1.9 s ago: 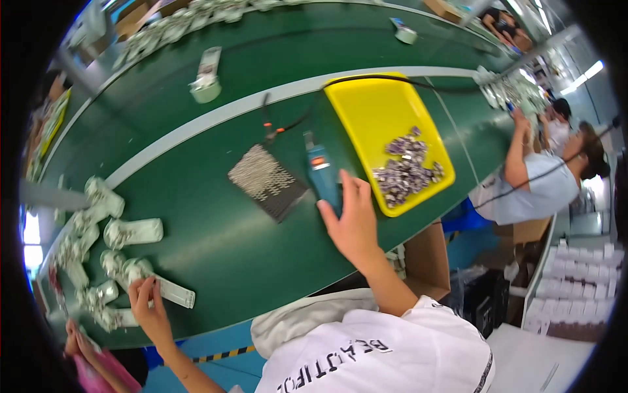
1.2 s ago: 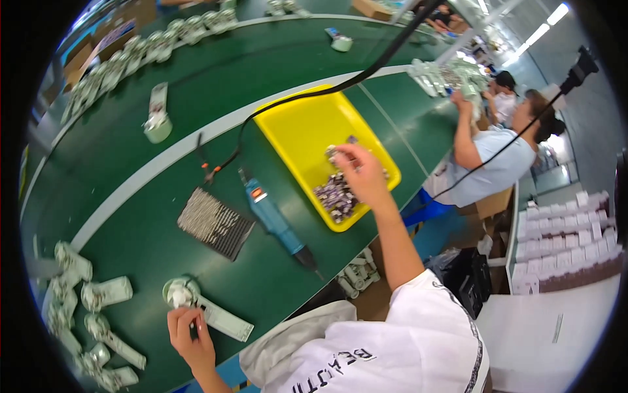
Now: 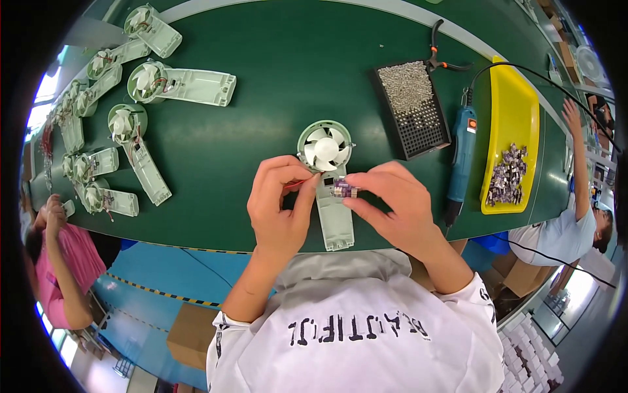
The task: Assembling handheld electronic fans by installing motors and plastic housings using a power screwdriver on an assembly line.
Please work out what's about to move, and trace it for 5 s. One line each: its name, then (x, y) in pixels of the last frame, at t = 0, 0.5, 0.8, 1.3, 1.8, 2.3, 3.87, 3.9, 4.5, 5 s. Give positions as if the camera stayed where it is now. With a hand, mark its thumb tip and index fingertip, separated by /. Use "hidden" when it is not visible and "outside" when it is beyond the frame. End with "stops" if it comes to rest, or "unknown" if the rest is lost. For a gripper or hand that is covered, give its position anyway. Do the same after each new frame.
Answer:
blue electric screwdriver: (461, 162) (461, 162) (461, 162) (461, 162) (461, 162) (461, 162) (525, 154) (525, 155) (483, 200) (487, 211)
left hand: (315, 177)/(306, 172) (319, 177)/(311, 170) (317, 176)/(310, 169) (316, 175)/(311, 169) (327, 187)/(323, 178) (322, 194)/(324, 187) (321, 194)/(323, 188) (320, 195)/(322, 189) (334, 194)/(330, 187) (337, 194)/(330, 187)
right hand: (348, 203)/(350, 179) (345, 206)/(344, 181) (342, 205)/(342, 180) (344, 200)/(343, 178) (343, 196)/(345, 180) (347, 204)/(350, 176) (526, 227)/(522, 113) (530, 229)/(528, 118) (508, 270)/(488, 163) (497, 292)/(480, 177)

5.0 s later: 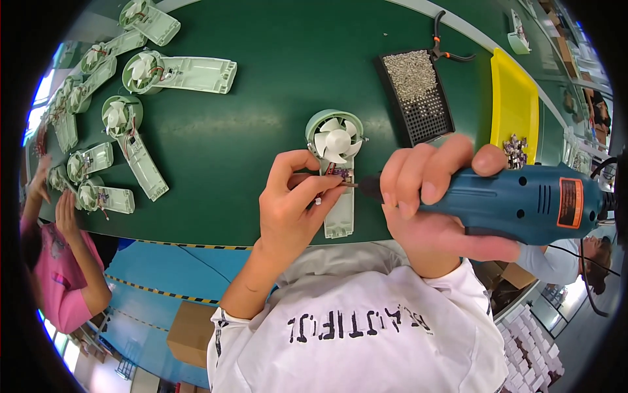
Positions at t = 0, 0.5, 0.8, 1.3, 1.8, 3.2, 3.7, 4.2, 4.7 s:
blue electric screwdriver: (496, 198) (495, 246) (484, 258) (449, 276) (488, 188) (403, 165) (436, 172) (484, 161) (463, 152)
mint green handheld fan: (337, 172) (339, 172) (338, 173) (336, 171) (338, 179) (75, 233) (80, 185) (75, 207) (75, 207)
mint green handheld fan: (132, 146) (132, 146) (132, 146) (132, 146) (132, 146) (132, 146) (132, 146) (149, 132) (182, 135)
left hand: (339, 184)/(333, 177) (342, 186)/(334, 177) (343, 185)/(334, 176) (343, 186)/(335, 176) (335, 187)/(332, 177) (86, 222)/(80, 215) (81, 186)/(80, 177) (149, 150)/(139, 113) (166, 151)/(169, 148)
right hand: (508, 279)/(493, 162) (479, 321)/(480, 206) (471, 333)/(483, 223) (433, 339)/(441, 239) (460, 183)/(451, 140) (378, 162)/(377, 135) (416, 166)/(418, 146) (463, 157)/(474, 152) (515, 148)/(523, 141)

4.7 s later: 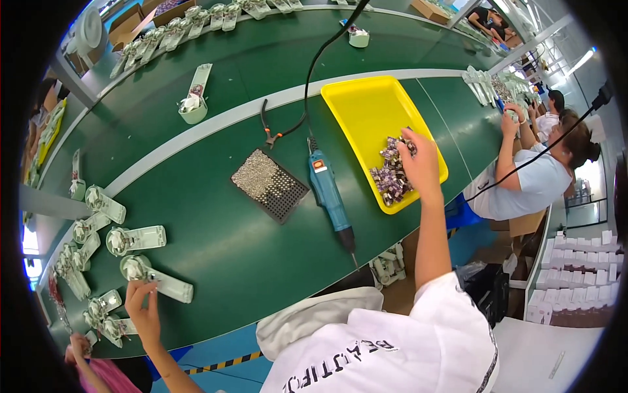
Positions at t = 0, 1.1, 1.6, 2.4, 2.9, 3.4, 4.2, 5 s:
blue electric screwdriver: (330, 196) (330, 196) (330, 196) (338, 183) (299, 169) (290, 171) (257, 284) (232, 313)
mint green handheld fan: (155, 278) (232, 270) (233, 269) (232, 272) (234, 268) stops
small purple circuit board: (407, 145) (240, 270) (238, 269) (238, 271) (240, 269) stops
left hand: (152, 291)/(153, 288) (227, 271)/(220, 267) (230, 272)/(223, 267) (238, 279)/(230, 274) (239, 278)/(231, 274) (239, 278)/(231, 273) (242, 277)/(234, 271) (244, 271)/(236, 265)
right hand: (397, 146)/(402, 133) (251, 274)/(237, 262) (249, 273)/(237, 262) (337, 189)/(337, 175) (331, 217)/(284, 147) (310, 207)/(273, 149) (309, 331)/(243, 262) (273, 334)/(219, 287)

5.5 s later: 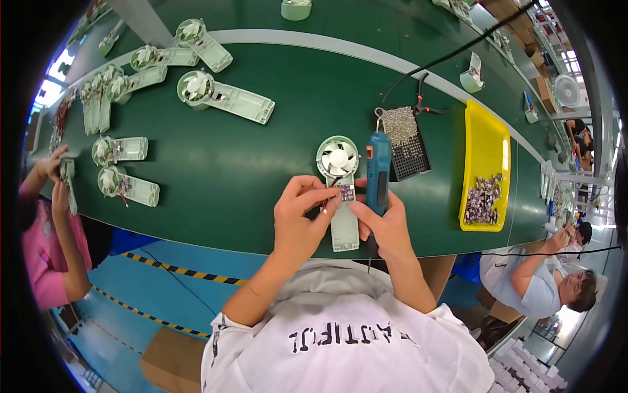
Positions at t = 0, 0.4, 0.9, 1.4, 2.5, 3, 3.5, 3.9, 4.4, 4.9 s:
blue electric screwdriver: (377, 187) (386, 179) (360, 182) (423, 203) (438, 176) stops
mint green handheld fan: (341, 192) (347, 191) (325, 189) (88, 189) (97, 191) stops
mint green handheld fan: (224, 97) (224, 97) (224, 97) (224, 97) (264, 124) (330, 193) (340, 204) (352, 199) (349, 201) (347, 201)
small purple circuit board: (345, 193) (350, 193) (326, 194) hidden hidden hidden hidden hidden hidden hidden
small purple circuit board: hidden hidden hidden hidden hidden hidden (481, 184) (373, 203) (353, 207) (349, 206)
left hand: (336, 200)/(336, 191) (339, 205)/(340, 194) (311, 204)/(310, 195) (84, 197)/(83, 190) (258, 126)/(263, 119) (322, 188)/(328, 184) (324, 203)/(329, 197) (337, 195)/(339, 188) stops
right hand: (353, 206)/(357, 183) (357, 206)/(362, 183) (340, 202)/(342, 178) (408, 199)/(406, 184) (484, 179)/(493, 173) (471, 177)/(472, 172) (469, 187)/(477, 176) (370, 220)/(372, 192) (359, 216)/(357, 197) (354, 213)/(353, 197)

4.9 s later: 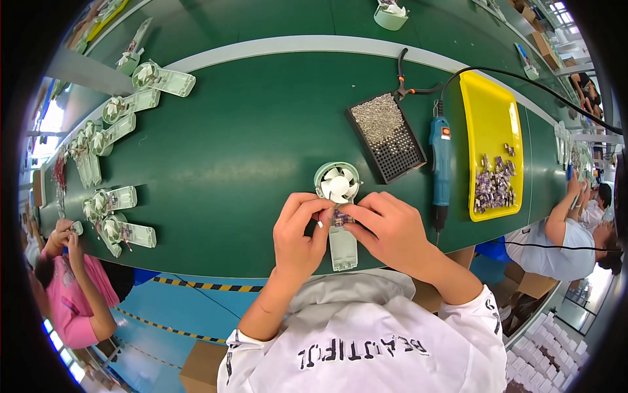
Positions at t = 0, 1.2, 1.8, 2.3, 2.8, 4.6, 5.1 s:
blue electric screwdriver: (441, 170) (438, 160) (505, 152) (483, 142) (479, 128) (462, 238) (449, 223)
mint green handheld fan: (339, 215) (335, 213) (344, 201) (345, 202) hidden (350, 200) (354, 193)
small purple circuit board: (343, 219) (339, 217) (350, 204) (350, 204) hidden (354, 203) (357, 198)
left hand: (329, 209)/(328, 204) (334, 223)/(335, 214) (342, 211)/(342, 202) (343, 212)/(344, 202) unknown
right hand: (351, 224)/(346, 209) (434, 182)/(451, 163) (505, 212)/(464, 118) (485, 187)/(431, 112) (502, 166)/(443, 104) (460, 292)/(421, 208) (446, 266)/(409, 190)

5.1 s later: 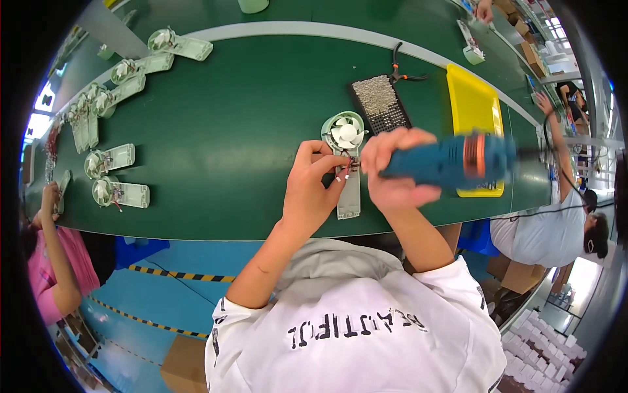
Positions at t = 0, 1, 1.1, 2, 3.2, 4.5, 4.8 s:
blue electric screwdriver: (442, 162) (382, 161) (379, 160) (293, 142) (326, 160) (227, 50) (270, 83)
mint green handheld fan: (346, 163) (348, 168) (345, 165) (262, 162) (87, 194) (82, 199) (82, 199)
mint green handheld fan: (181, 45) (181, 45) (181, 45) (181, 45) (181, 45) (176, 47) (205, 65)
mint green handheld fan: (142, 66) (142, 66) (142, 66) (142, 66) (142, 66) (162, 89) (173, 107)
mint green handheld fan: (121, 93) (121, 93) (121, 93) (121, 93) (121, 93) (136, 100) (145, 107)
small purple circuit board: (350, 165) (353, 167) (348, 165) (266, 161) hidden hidden hidden
left hand: (344, 174)/(347, 162) (344, 174)/(345, 164) (339, 173)/(342, 163) (260, 169)/(246, 149) (88, 192)/(88, 186) (148, 73)/(140, 72) (171, 77)/(167, 70)
right hand: (442, 206)/(403, 141) (358, 178)/(361, 157) (355, 176)/(357, 157) (272, 171)/(278, 150) (308, 172)/(306, 157) (203, 54)/(220, 54) (242, 89)/(258, 90)

